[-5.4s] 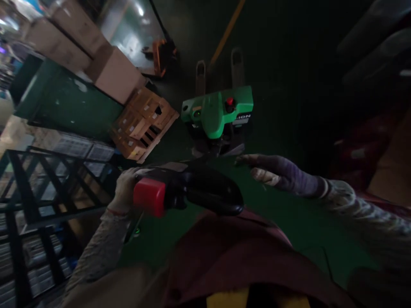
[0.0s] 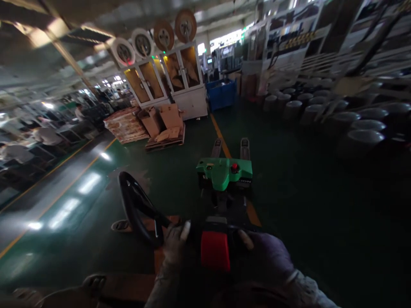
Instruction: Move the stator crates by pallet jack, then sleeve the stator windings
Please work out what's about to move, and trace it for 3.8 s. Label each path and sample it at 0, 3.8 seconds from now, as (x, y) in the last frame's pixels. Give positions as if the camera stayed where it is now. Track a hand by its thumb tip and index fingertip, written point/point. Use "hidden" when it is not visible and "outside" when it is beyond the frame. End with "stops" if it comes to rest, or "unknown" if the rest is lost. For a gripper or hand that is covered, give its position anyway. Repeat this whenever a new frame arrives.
green electric pallet jack: (223, 178) (249, 87)
left hand: (184, 232)/(188, 221) (249, 97)/(251, 95)

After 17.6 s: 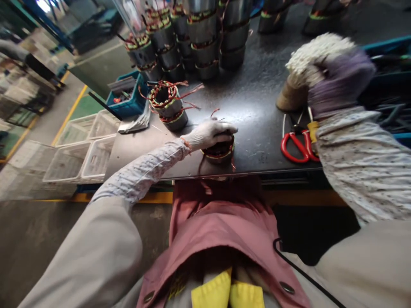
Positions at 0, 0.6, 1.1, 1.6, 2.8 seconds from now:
stator with copper windings: (218, 147) (225, 145) (223, 144) stops
thin white insulating sleeve: hidden hidden (239, 167) (236, 175) (234, 159)
left hand: (229, 137)/(236, 130) (241, 166)/(232, 142) (219, 161)/(221, 155) (218, 160)/(228, 141) (230, 153)/(233, 152)

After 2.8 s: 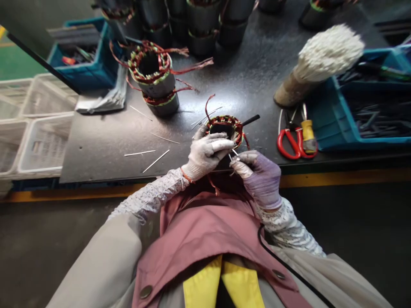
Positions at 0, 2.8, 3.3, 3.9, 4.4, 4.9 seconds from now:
stator with copper windings: (224, 134) (230, 133) (235, 129) stops
thin white insulating sleeve: (234, 155) (285, 140) stops
thin white insulating sleeve: hidden hidden (246, 168) (234, 152) (238, 152) (239, 155)
left hand: (231, 148)/(233, 147) (220, 147)/(232, 141) (228, 147)/(241, 132) (230, 143)/(235, 122) (236, 146)/(242, 146) (236, 146)/(242, 146)

